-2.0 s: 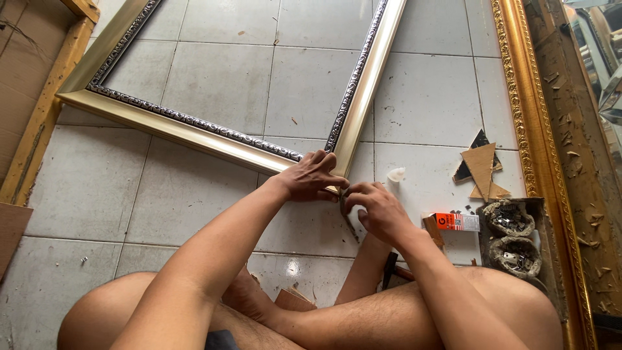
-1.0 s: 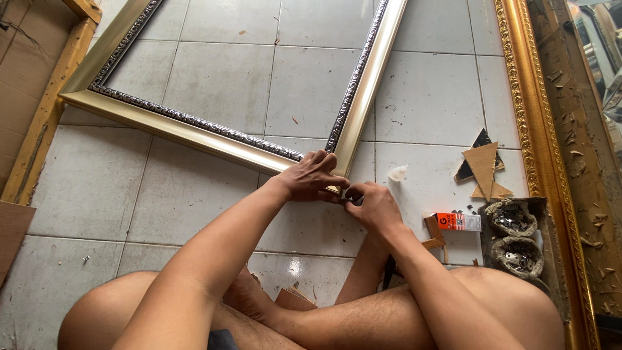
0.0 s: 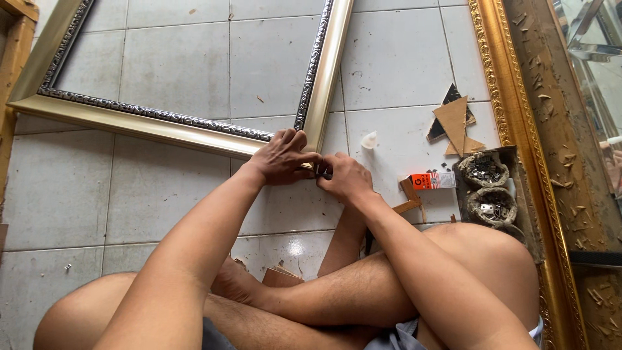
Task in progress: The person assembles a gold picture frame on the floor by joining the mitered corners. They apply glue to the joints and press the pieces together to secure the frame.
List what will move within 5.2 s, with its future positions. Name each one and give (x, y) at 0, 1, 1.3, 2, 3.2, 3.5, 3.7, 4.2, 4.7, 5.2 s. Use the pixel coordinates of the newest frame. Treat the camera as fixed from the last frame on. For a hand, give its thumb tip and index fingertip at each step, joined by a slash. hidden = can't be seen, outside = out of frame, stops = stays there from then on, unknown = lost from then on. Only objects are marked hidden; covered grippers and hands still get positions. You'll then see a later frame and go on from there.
small white glue bottle: (368, 142) (368, 142) (368, 142) (370, 141) (357, 152) (333, 91) (347, 76) (315, 26) hidden hidden
dirty gray rag: (322, 172) (324, 202) (323, 202) (349, 219) (231, 227) (257, 167) (294, 120) (235, 105) hidden hidden
left hand: (313, 176)/(312, 159) (309, 175)/(313, 166) (316, 174)/(311, 176) (336, 221)/(344, 210) (241, 248)/(213, 212) (255, 182)/(246, 164) (291, 130)/(277, 127) (243, 110)/(237, 120) outside unknown
right hand: (318, 175)/(325, 170) (335, 199)/(335, 193) (336, 199)/(333, 192) (362, 146)/(363, 136) (337, 195)/(354, 135) (321, 116)/(327, 95) (332, 97)/(337, 80) (303, 41)/(310, 31) unknown

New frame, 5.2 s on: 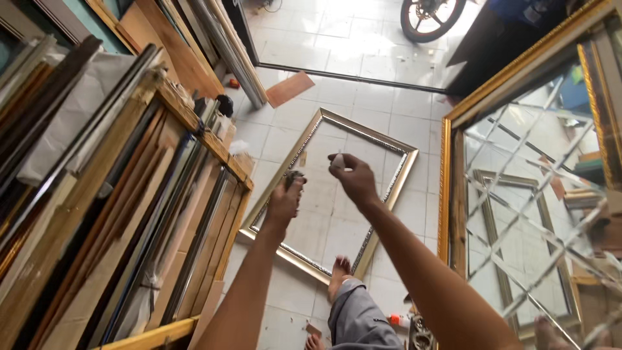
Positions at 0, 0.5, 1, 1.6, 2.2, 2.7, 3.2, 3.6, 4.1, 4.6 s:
small white glue bottle: (337, 163) (353, 29) outside outside outside (308, 31) (307, 89) (303, 100) stops
dirty gray rag: (293, 177) (321, 62) (300, 20) outside (329, 25) (328, 57) (320, 99) stops
left hand: (300, 179)/(305, 184) (328, 55)/(332, 62) (308, 10)/(308, 14) outside (329, 20)/(329, 18) (325, 50)/(328, 54) (321, 95)/(319, 97) (319, 96)/(319, 100) (325, 110)/(325, 119) (324, 110)/(325, 118)
right hand: (328, 168)/(331, 155) (346, 33)/(345, 38) outside outside (313, 0)/(309, 7) (311, 39)/(309, 45) (308, 95)/(305, 97) (304, 106)/(301, 108) (303, 104)/(298, 101) (319, 111)/(316, 110)

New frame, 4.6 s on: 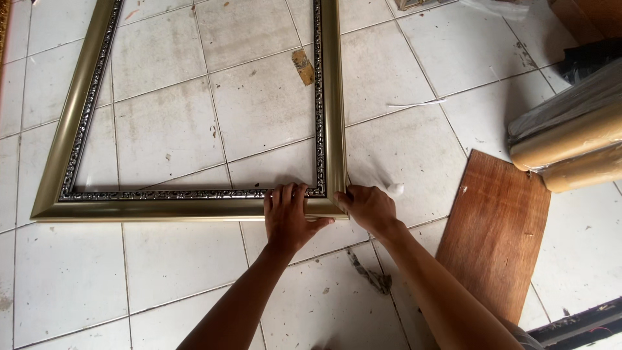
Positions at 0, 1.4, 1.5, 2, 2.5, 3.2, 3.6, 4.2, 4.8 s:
left hand: (329, 222)/(306, 187) (331, 227)/(316, 191) (331, 227)/(316, 191) (333, 228)/(318, 192) (332, 228)/(318, 191) (331, 227)/(331, 183) (336, 226)/(343, 180) (340, 227)/(356, 190) (338, 226)/(355, 192)
right hand: (333, 193)/(352, 208) (349, 195)/(357, 213) (350, 194)/(357, 212) (349, 195)/(357, 211) (348, 195)/(356, 210) (345, 198)/(353, 212) (345, 198)/(355, 214) (345, 213)/(353, 233) (343, 210)/(352, 232)

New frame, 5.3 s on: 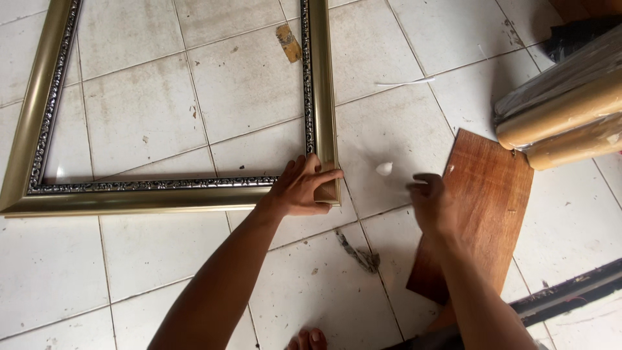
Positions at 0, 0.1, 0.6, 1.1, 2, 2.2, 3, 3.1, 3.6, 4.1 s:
small white glue bottle: (384, 169) (384, 169) (368, 203) (359, 217) stops
right hand: (409, 189)/(416, 176) (392, 190)/(410, 159) (366, 207)/(369, 203) (357, 226)/(364, 219) (356, 226)/(362, 221) stops

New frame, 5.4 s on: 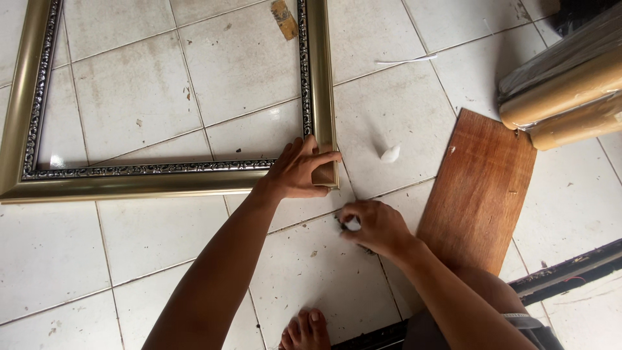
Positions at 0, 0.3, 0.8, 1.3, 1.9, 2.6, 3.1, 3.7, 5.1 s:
dirty gray rag: (350, 226) (358, 211) (342, 211) (343, 211) (340, 207) (335, 207) (348, 216) (345, 214) (351, 216)
right hand: (346, 231)/(345, 225) (349, 188)/(354, 185) (346, 193)/(341, 188) (345, 194)/(345, 190) (348, 189)/(346, 187) (346, 191)/(345, 188) (366, 227)/(373, 215) (355, 199)/(359, 199) (381, 137)/(398, 136)

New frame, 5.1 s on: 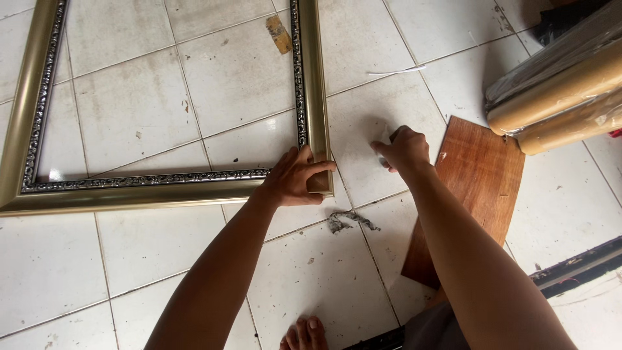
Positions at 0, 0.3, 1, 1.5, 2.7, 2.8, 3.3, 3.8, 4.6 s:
small white glue bottle: (386, 156) (395, 159) (355, 200) (356, 200) (351, 203) stops
right hand: (374, 144)/(391, 143) (379, 161)/(393, 158) (354, 207)/(357, 198) (356, 207)/(358, 198) (351, 210)/(357, 203) (351, 209)/(357, 202) (348, 210)/(355, 206) stops

